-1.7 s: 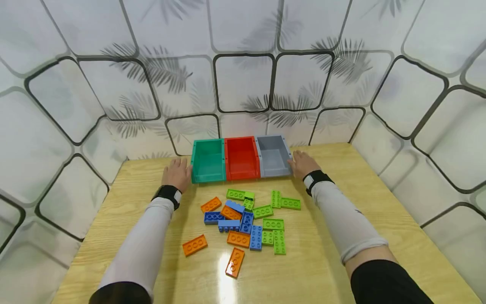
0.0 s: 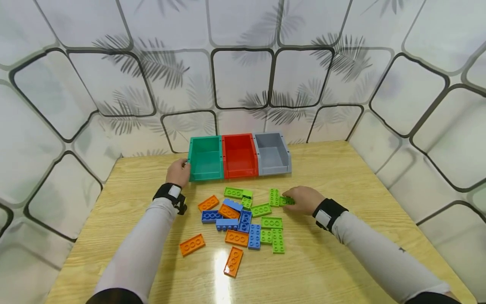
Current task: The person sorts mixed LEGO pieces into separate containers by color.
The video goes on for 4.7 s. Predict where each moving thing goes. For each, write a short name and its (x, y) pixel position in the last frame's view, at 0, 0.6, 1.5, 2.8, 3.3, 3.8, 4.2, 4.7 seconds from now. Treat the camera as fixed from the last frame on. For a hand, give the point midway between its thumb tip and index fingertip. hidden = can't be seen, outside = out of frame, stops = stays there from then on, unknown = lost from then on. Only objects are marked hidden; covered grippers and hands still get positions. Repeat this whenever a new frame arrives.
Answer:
lime green flat LEGO plate: (286, 201) (288, 203) hidden (263, 160) (269, 159) stops
right hand: (283, 201) (285, 203) (262, 151) (263, 155) (263, 187) (267, 194) (268, 195) (268, 190)

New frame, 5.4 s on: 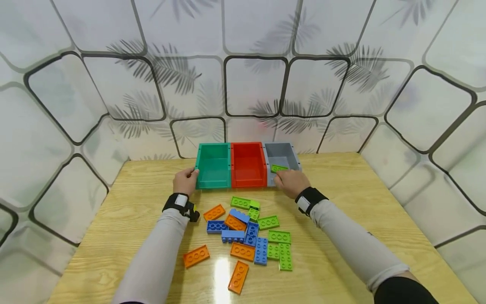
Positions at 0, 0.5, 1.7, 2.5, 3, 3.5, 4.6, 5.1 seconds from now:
blue LEGO brick: (239, 215) (239, 215) (239, 215) (237, 218) (242, 189) hidden hidden hidden
right hand: (279, 180) (272, 166) (243, 193) (232, 220) (237, 190) (242, 171) (236, 163) (233, 178)

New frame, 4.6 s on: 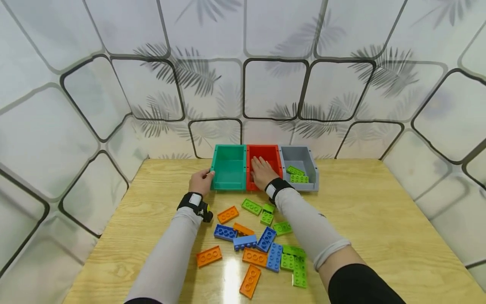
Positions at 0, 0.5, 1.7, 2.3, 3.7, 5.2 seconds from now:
right hand: (251, 165) (248, 180) (236, 208) (228, 180) (236, 167) (281, 195)

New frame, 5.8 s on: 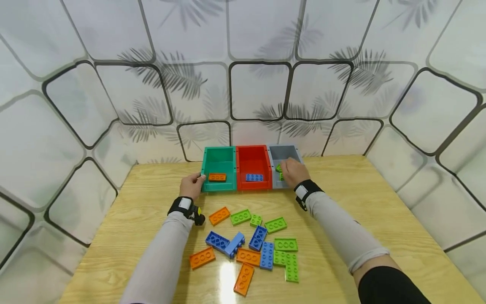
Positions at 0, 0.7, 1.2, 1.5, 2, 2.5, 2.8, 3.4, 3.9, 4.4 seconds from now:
lime green flat LEGO plate: (276, 225) (276, 225) (276, 225) (273, 224) (279, 220) (286, 186) hidden hidden hidden hidden
right hand: (283, 168) (280, 165) (276, 195) (270, 223) (275, 221) (279, 192) (283, 174) (273, 159) (272, 158) (267, 169)

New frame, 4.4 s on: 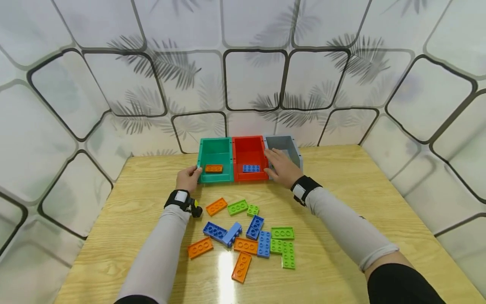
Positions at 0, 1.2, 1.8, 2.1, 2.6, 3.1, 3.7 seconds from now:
blue LEGO brick: (255, 227) (253, 229) (254, 227) (256, 223) (255, 192) hidden hidden
right hand: (264, 161) (249, 225) (251, 228) (253, 223) (250, 197) (247, 166) (238, 155)

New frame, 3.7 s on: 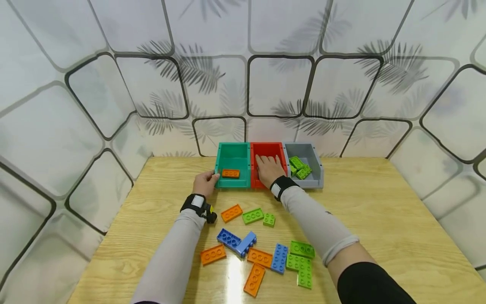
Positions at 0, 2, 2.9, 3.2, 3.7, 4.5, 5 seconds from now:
orange flat LEGO plate: (232, 213) (232, 213) (234, 203) hidden hidden hidden hidden
left hand: (217, 171) (215, 177) (239, 203) (237, 188) (241, 168) (242, 159) (249, 174)
right hand: (256, 161) (320, 161) stops

